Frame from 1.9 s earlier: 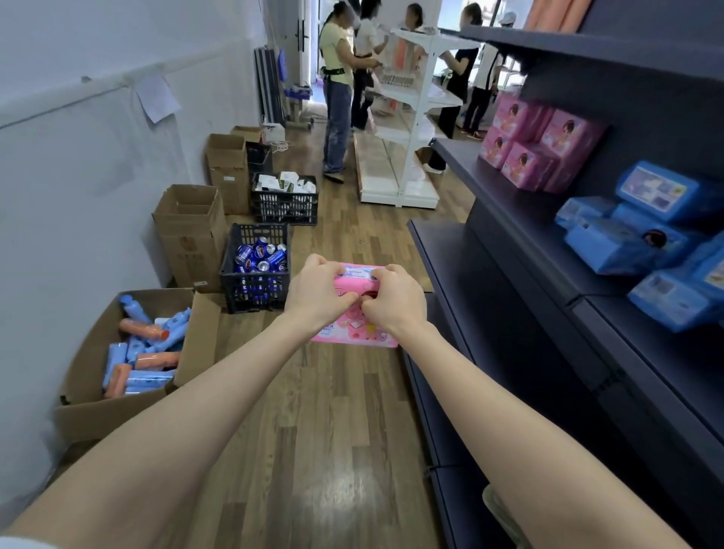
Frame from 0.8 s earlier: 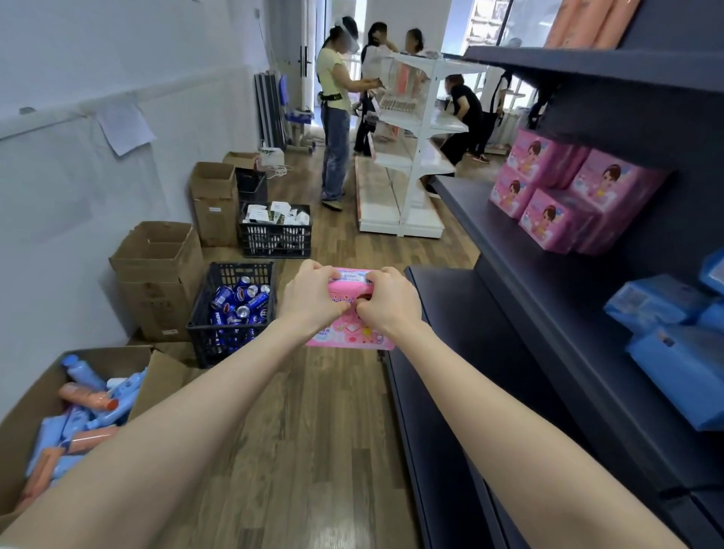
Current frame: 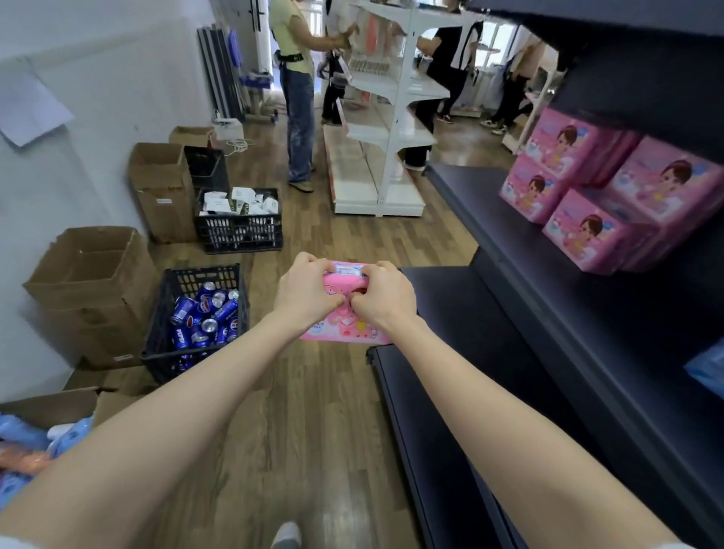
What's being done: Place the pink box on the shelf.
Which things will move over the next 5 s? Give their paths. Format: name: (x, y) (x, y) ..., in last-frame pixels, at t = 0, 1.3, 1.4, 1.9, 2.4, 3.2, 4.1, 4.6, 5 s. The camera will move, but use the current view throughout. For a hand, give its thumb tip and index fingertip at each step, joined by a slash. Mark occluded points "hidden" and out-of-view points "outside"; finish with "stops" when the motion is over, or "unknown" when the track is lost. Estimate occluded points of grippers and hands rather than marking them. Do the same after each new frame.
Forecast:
pink sanitary pad pack: (345, 302) (434, 206) (450, 204) (541, 191) (602, 178) (623, 182) (633, 184) stops
left hand: (343, 292)/(330, 264) (432, 188)/(433, 169) (449, 185)/(450, 166) (543, 167)/(548, 148) (602, 154)/(615, 127) (606, 167)/(636, 141) (608, 171)/(649, 135) (611, 172)/(654, 135) (613, 171)/(650, 129)
right hand: (356, 294)/(362, 291) (443, 194)/(451, 186) (457, 189)/(468, 181) (555, 173)/(569, 160) (617, 154)/(646, 138) (639, 173)/(662, 153) (642, 188)/(674, 151) (642, 187)/(678, 149) (640, 189)/(695, 140)

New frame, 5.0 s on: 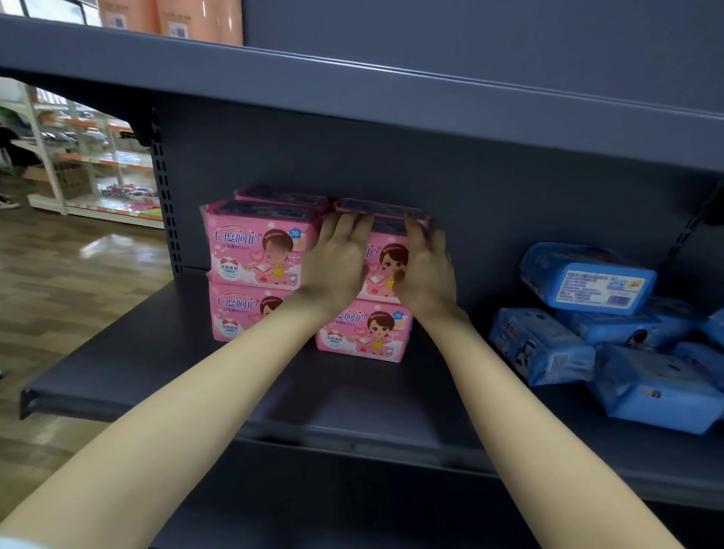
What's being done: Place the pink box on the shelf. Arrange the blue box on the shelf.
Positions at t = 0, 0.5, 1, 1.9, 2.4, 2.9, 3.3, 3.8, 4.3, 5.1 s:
left hand: (361, 262)/(364, 209) (434, 334)/(439, 298) (539, 390)/(546, 354) outside outside outside outside outside outside outside
right hand: (401, 269)/(408, 210) (455, 332)/(471, 292) (573, 410)/(584, 369) outside outside outside outside outside outside outside

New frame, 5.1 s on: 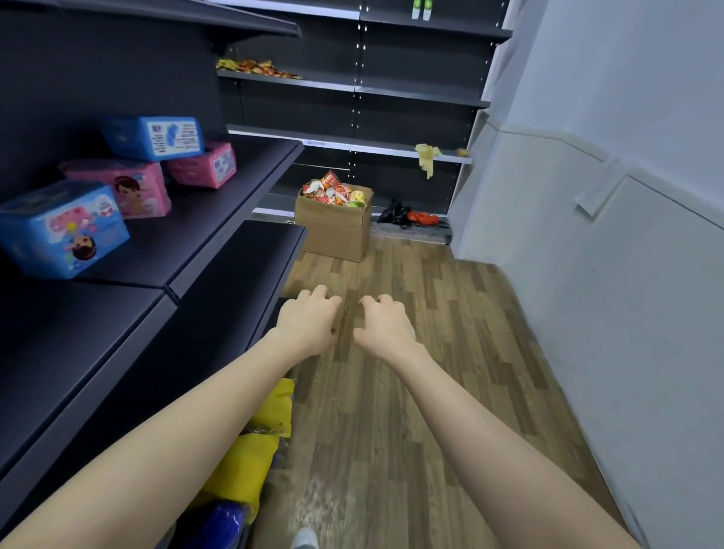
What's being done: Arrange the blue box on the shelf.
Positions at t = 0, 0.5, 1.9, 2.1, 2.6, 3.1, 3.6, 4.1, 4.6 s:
blue sanitary pad pack: (154, 137) (154, 137) (154, 137) (154, 137) (157, 134) (152, 139) (111, 114) (29, 171) outside
left hand: (337, 324)/(336, 302) (321, 251)/(322, 235) (217, 189)/(205, 176) (204, 184)/(189, 169) (171, 142)/(148, 112) (161, 143)/(126, 110) (131, 127)/(86, 92) (46, 169)/outside (72, 167)/(41, 138)
right hand: (359, 326)/(363, 302) (340, 255)/(346, 242) (232, 191)/(227, 178) (221, 182)/(214, 169) (191, 149)/(181, 122) (181, 147)/(175, 116) (152, 133)/(145, 96) (95, 163)/(66, 125) (99, 175)/(63, 141)

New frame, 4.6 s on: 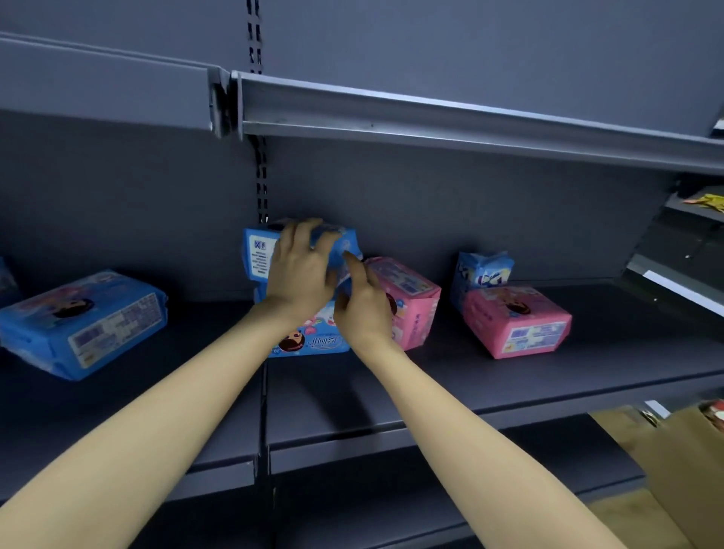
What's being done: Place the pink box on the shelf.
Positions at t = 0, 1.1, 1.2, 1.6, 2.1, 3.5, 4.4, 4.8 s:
pink sanitary pad pack: (402, 300) (403, 296) (410, 298) (425, 302) (421, 300) (437, 320) (390, 434) outside
left hand: (327, 275)/(329, 241) (399, 311)/(391, 272) (405, 316)/(399, 274) (408, 317)/(404, 263) (409, 313)/(395, 251) (430, 328)/(418, 287) (370, 434)/(323, 371) outside/(103, 538)
right hand: (347, 290)/(348, 249) (405, 310)/(419, 288) (412, 309)/(429, 287) (442, 316)/(455, 287) (431, 312)/(448, 287) (443, 330)/(457, 296) (381, 432)/(380, 374) outside/(193, 487)

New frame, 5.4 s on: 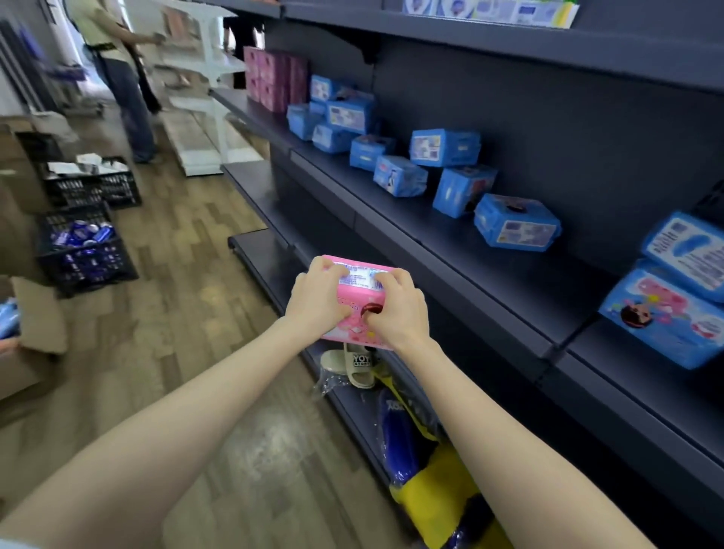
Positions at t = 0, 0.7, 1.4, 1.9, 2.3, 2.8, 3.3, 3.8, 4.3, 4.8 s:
pink sanitary pad pack: (359, 302) (159, 277) (163, 237) (183, 193) (178, 185) (159, 175) (138, 155) (150, 148) (172, 123) (188, 113)
left hand: (351, 309)/(344, 268) (144, 283)/(133, 245) (152, 238)/(138, 212) (177, 195)/(161, 173) (174, 187)/(157, 168) (156, 177)/(140, 159) (133, 156)/(122, 140) (145, 148)/(137, 134) (170, 123)/(162, 110) (186, 112)/(178, 100)
right hand: (370, 309)/(376, 274) (170, 278)/(173, 249) (170, 237)/(172, 212) (189, 192)/(188, 173) (184, 181)/(181, 166) (164, 171)/(162, 158) (142, 153)/(143, 141) (154, 145)/(157, 136) (177, 121)/(179, 113) (192, 110)/(193, 103)

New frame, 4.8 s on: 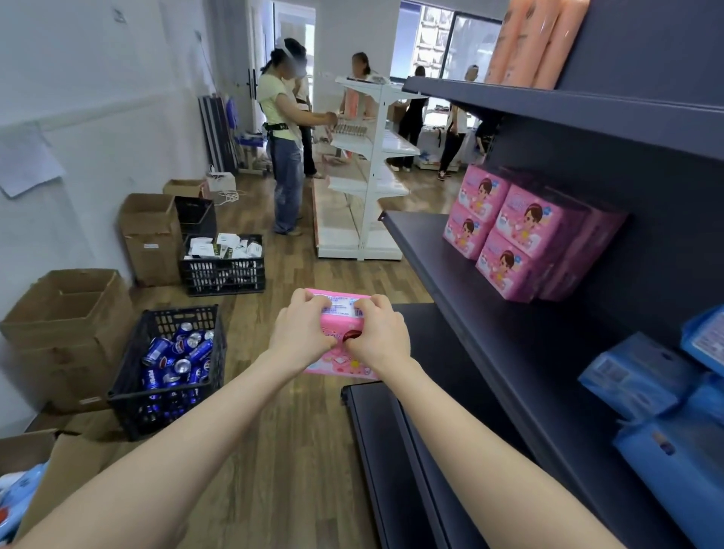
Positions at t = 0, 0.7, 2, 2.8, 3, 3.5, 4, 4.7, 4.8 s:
pink sanitary pad pack: (339, 333) (334, 262) (419, 229) (439, 226) stops
left hand: (336, 337)/(326, 298) (330, 263)/(329, 239) (416, 231)/(422, 210) (435, 226)/(447, 209) stops
right hand: (351, 331)/(356, 304) (341, 261)/(349, 245) (424, 230)/(439, 215) (440, 229)/(461, 217) stops

